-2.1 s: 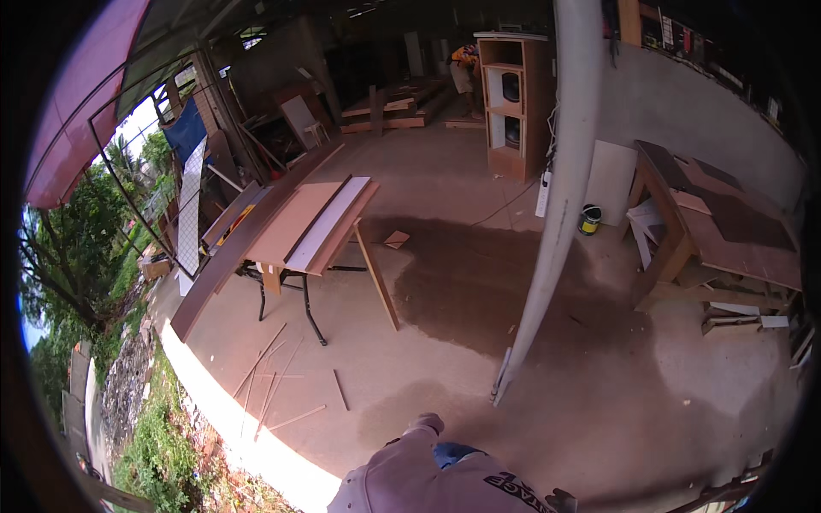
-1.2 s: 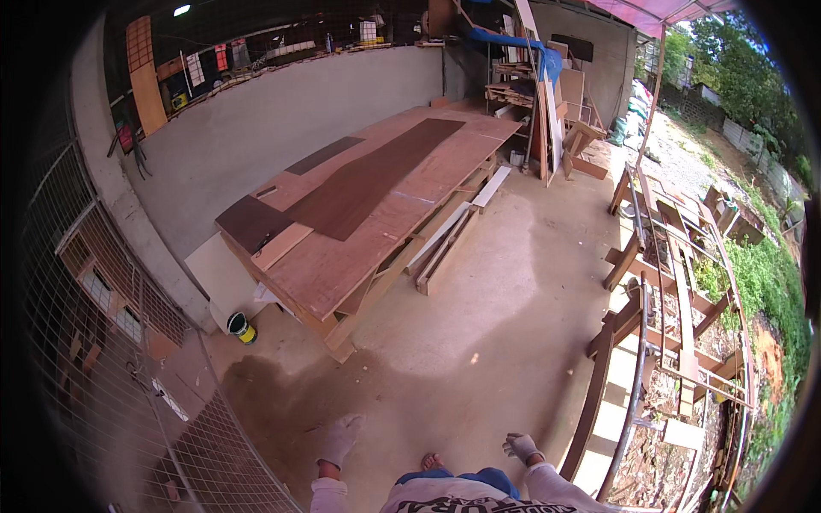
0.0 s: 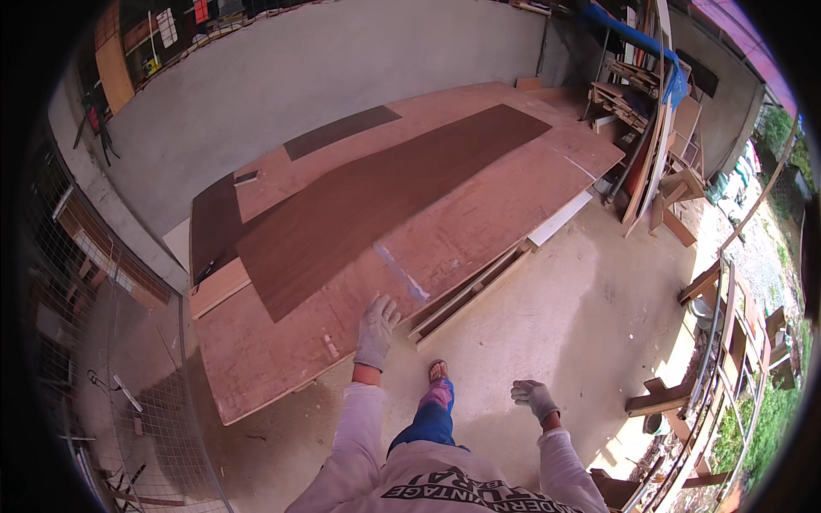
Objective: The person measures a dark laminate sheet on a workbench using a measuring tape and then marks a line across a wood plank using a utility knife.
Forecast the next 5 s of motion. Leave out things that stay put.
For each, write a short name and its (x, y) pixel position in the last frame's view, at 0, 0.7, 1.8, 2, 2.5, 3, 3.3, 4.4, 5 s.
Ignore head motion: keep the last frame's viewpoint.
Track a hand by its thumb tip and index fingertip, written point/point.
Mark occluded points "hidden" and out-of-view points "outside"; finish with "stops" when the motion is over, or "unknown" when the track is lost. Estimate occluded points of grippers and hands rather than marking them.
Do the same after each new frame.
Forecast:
long dark brown laminate sheet: (378, 192) (378, 192) (474, 155) (487, 181) (501, 199) (515, 189) (509, 213) (489, 223) (489, 223)
light wood plank strip: (221, 286) (221, 286) (221, 286) (221, 286) (221, 286) (221, 286) (221, 286) (383, 234) (365, 208)
left hand: (380, 303)/(383, 295) (404, 221)/(409, 230) (404, 216)/(403, 220) (430, 228)/(428, 231) (470, 251)/(472, 254) (483, 270)/(491, 276) (488, 274)/(495, 279) (422, 197)/(406, 193) (402, 183)/(389, 184)
right hand: (522, 383)/(516, 384) (565, 248)/(554, 247) (521, 150)/(522, 153) (545, 166)/(544, 169) (589, 178)/(587, 176) (584, 177)/(586, 175) (585, 190)/(585, 188) (510, 155)/(506, 151) (496, 158)/(491, 154)

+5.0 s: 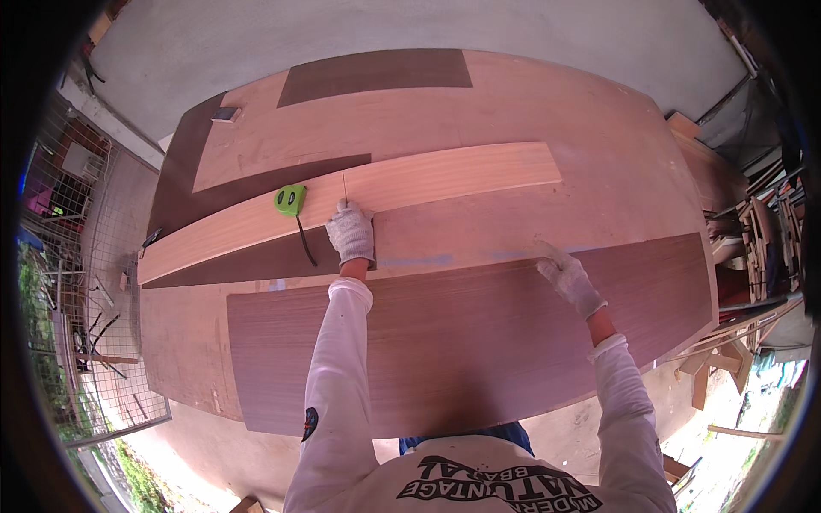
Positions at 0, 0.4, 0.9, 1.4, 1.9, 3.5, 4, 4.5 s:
long dark brown laminate sheet: (475, 344) (460, 349) (542, 318) (595, 320) (588, 313) (570, 308) (549, 301) (484, 343)
left hand: (372, 216)/(354, 209) (460, 319)/(445, 283) (298, 393)/(275, 390) (306, 404)/(289, 398) (296, 424)/(285, 421) (283, 410)/(286, 433) (293, 399)/(292, 389) (313, 424)/(287, 428)
right hand: (541, 268)/(544, 246) (528, 400)/(546, 379) (435, 387)/(442, 360) (632, 371)/(646, 374) (613, 383)/(603, 380) (568, 394)/(552, 395) (573, 389)/(561, 388) (571, 396)/(559, 409)

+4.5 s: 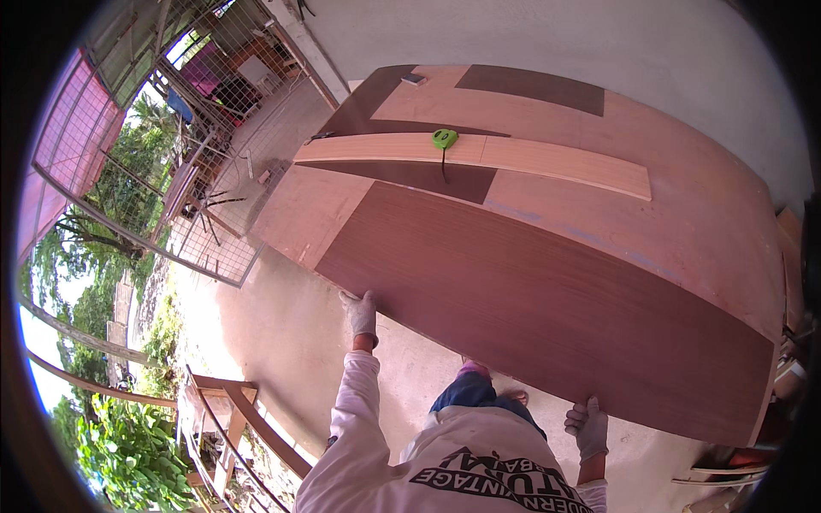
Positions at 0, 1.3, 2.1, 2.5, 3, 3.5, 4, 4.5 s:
long dark brown laminate sheet: (545, 310) (436, 239) (525, 295) (608, 326) (646, 356) (623, 346) (638, 348) (675, 363)
left hand: (373, 292)/(350, 287) (406, 235)/(410, 213) (368, 210)/(363, 195) (475, 240)/(489, 214) (501, 235)/(512, 211) (507, 260)/(525, 234) (486, 379)/(517, 346) (510, 391)/(532, 351)
right hand: (595, 397)/(578, 409) (401, 265)/(403, 269) (479, 364)/(501, 386) (534, 380)/(549, 400) (576, 409)/(579, 415) (582, 413)/(579, 414) (642, 451)/(640, 455) (708, 440)/(702, 437)

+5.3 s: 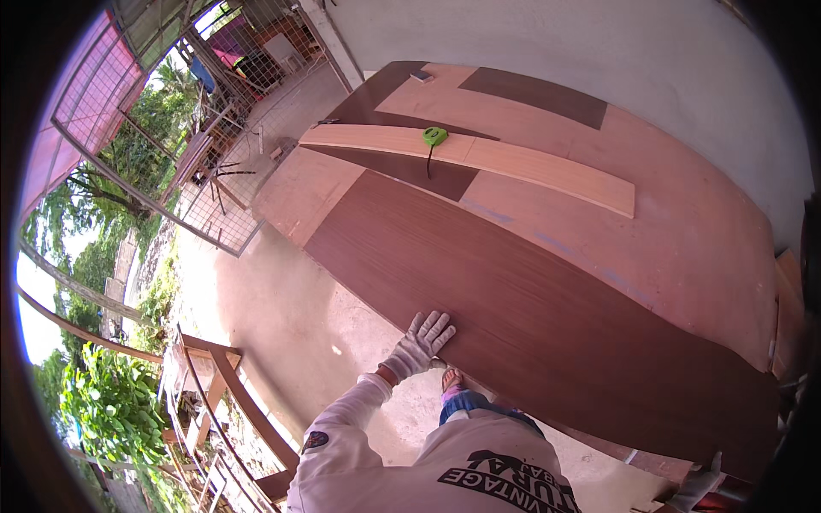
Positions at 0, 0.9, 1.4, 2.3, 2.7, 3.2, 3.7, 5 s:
long dark brown laminate sheet: (532, 321) (507, 185) (702, 343) (670, 346) (618, 332) (646, 354) (620, 317) (635, 372)
left hand: (452, 364)/(462, 323) (292, 123)/(299, 103) (346, 161)/(378, 132) (470, 185)/(480, 170) (457, 174)/(468, 161) (484, 169)/(493, 157) (449, 137)/(460, 126) (483, 171)/(484, 163)

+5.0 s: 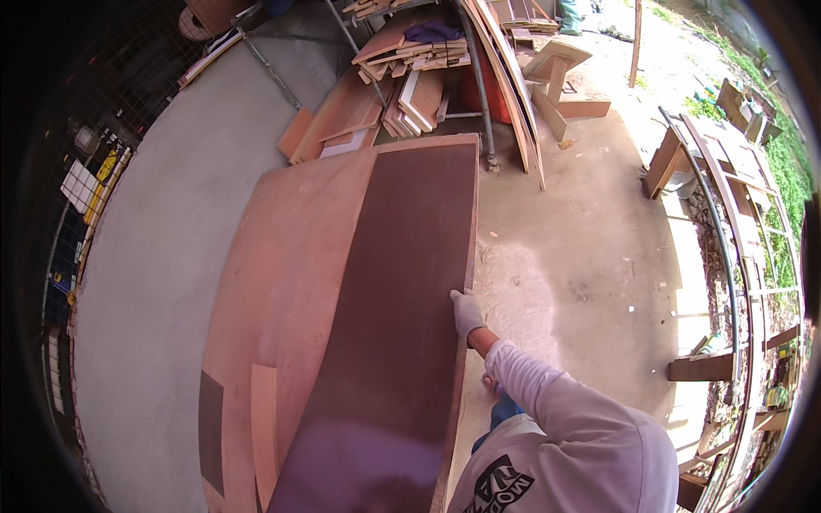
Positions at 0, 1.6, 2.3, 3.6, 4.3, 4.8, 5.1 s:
long dark brown laminate sheet: (385, 359) (379, 428) (389, 475) (392, 500) outside outside (407, 329)
left hand: outside (313, 489)/(303, 492) outside outside outside outside unknown
right hand: (451, 291)/(446, 292) (470, 239)/(470, 243) (473, 257)/(473, 252) (328, 512)/(316, 511) outside outside outside

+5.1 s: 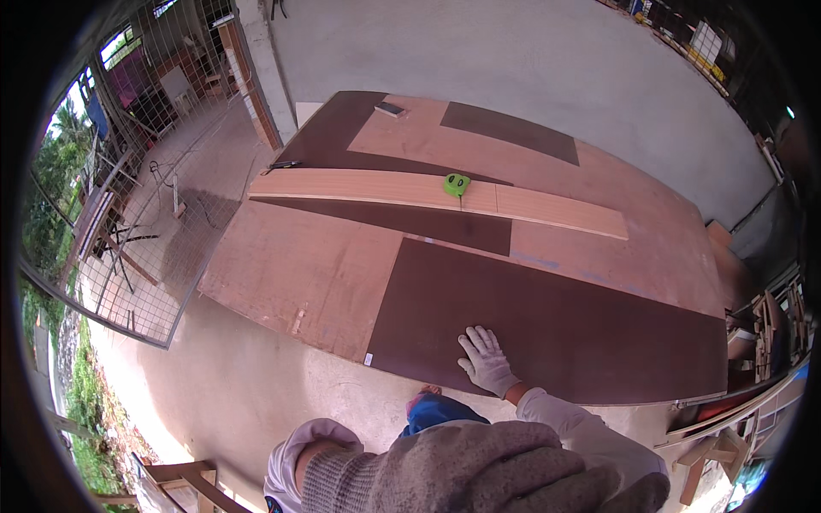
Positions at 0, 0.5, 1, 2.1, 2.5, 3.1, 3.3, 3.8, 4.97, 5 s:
green tape measure: (457, 185) (457, 185) (455, 172) (588, 492) (630, 467) (673, 412) (675, 383) (693, 375) stops
left hand: (509, 450)/(536, 411) (465, 234)/(469, 193) (462, 185)/(456, 167) (604, 489)/(616, 463) (627, 482)/(642, 454) (675, 422)/(671, 410) (658, 392)/(650, 388) (648, 385)/(644, 385) (659, 381)/(657, 382) (659, 381)/(657, 382)
right hand: (463, 361)/(465, 339) (480, 381)/(490, 365) (468, 449)/(482, 446) (601, 490)/(599, 484) (633, 464)/(632, 458) (690, 415)/(683, 415) (719, 401)/(716, 400) (733, 375)/(732, 375) (720, 380)/(715, 382) (720, 380)/(715, 383)

